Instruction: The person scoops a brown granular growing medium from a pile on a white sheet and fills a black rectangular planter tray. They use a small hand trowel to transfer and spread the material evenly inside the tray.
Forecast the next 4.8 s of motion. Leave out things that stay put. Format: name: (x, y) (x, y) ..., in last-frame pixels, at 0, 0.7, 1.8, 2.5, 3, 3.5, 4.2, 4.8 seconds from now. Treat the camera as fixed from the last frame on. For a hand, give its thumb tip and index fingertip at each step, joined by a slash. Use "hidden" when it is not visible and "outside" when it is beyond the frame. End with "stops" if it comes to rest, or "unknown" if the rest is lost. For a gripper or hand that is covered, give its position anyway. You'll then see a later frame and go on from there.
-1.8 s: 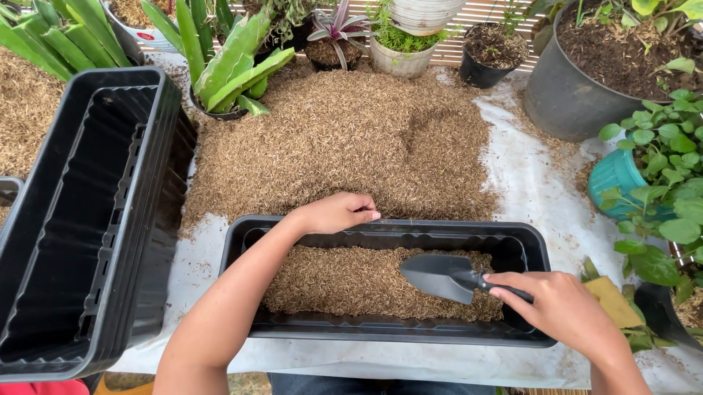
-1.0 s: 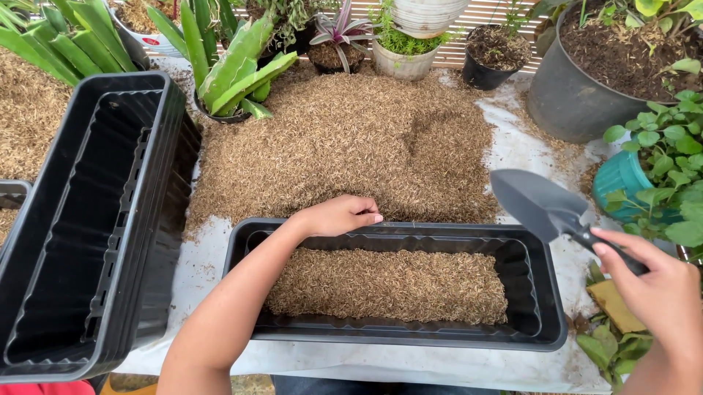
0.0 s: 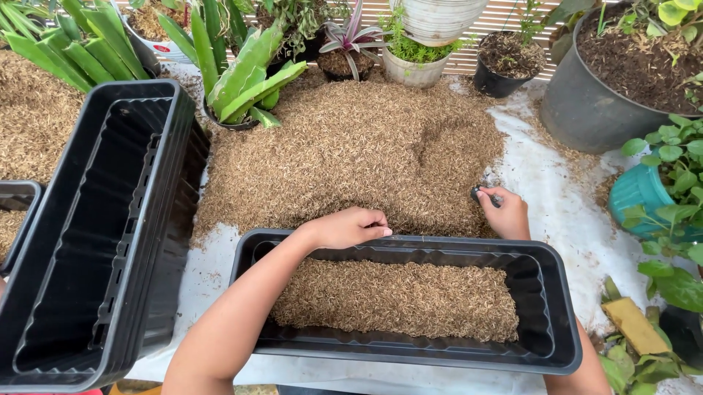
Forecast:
small black hand trowel: (478, 192) (486, 200) (500, 227) (362, 291) (343, 306) (342, 284) (338, 314) (373, 290)
right hand: (481, 193)/(480, 188) (498, 199)/(494, 195) (529, 234)/(517, 229) (383, 292)/(377, 289) (374, 299)/(369, 297) (369, 289)/(369, 289) (372, 301)/(369, 310) (407, 276)/(401, 289)

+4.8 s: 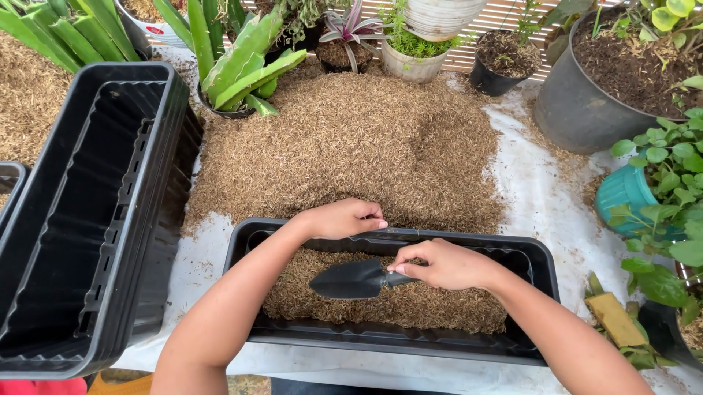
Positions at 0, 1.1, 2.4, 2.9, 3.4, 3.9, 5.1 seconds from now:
small black hand trowel: (368, 280) (419, 283) (422, 295) (423, 282) (544, 209) (527, 150) (485, 184)
right hand: (402, 266)/(396, 279) (448, 264)/(440, 274) (451, 286)/(442, 290) (459, 283)/(445, 282) (580, 245)/(592, 221) (530, 175)/(541, 170) (498, 191)/(490, 189)

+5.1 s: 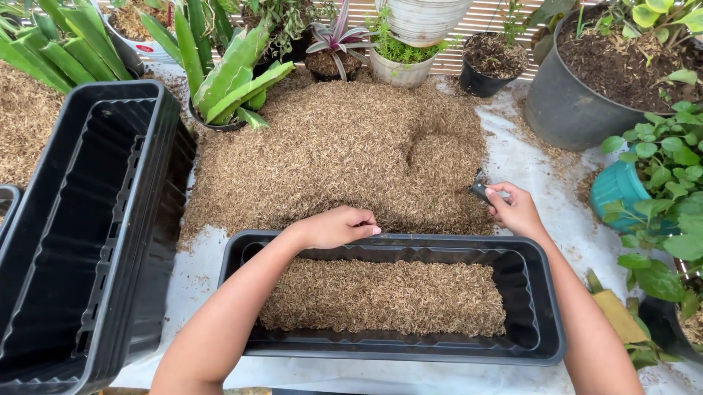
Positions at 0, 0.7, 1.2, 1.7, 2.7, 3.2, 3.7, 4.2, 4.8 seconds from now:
small black hand trowel: (479, 187) (490, 192) (431, 284) (403, 278) (365, 289) (388, 312) (465, 292) (414, 297) (466, 290)
right hand: (491, 192)/(484, 191) (510, 199)/(501, 200) (463, 289)/(448, 286) (442, 309)/(438, 282) (406, 299)/(392, 297) (430, 319)/(410, 313) (515, 302)/(484, 294) (462, 308)/(430, 298) (523, 310)/(486, 293)

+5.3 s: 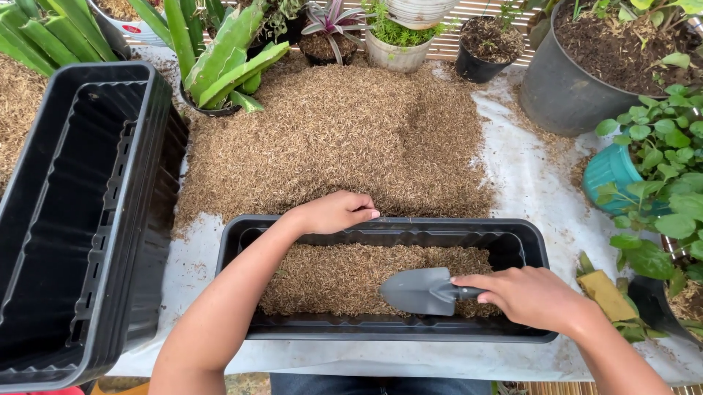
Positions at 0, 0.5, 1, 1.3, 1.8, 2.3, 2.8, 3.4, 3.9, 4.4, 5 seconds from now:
small black hand trowel: (435, 292) (504, 293) (465, 279) (503, 264) (438, 267) (496, 299) (494, 291) (527, 162) (488, 141) (461, 166) (481, 167)
right hand: (481, 296)/(455, 282) (559, 294)/(529, 279) (520, 287)/(487, 270) (551, 283)/(526, 257) (490, 279)/(457, 257) (547, 302)/(522, 294) (543, 299)/(517, 283) (540, 197)/(552, 182) (490, 166)/(496, 160) (465, 177)/(466, 170) (494, 178)/(490, 170)

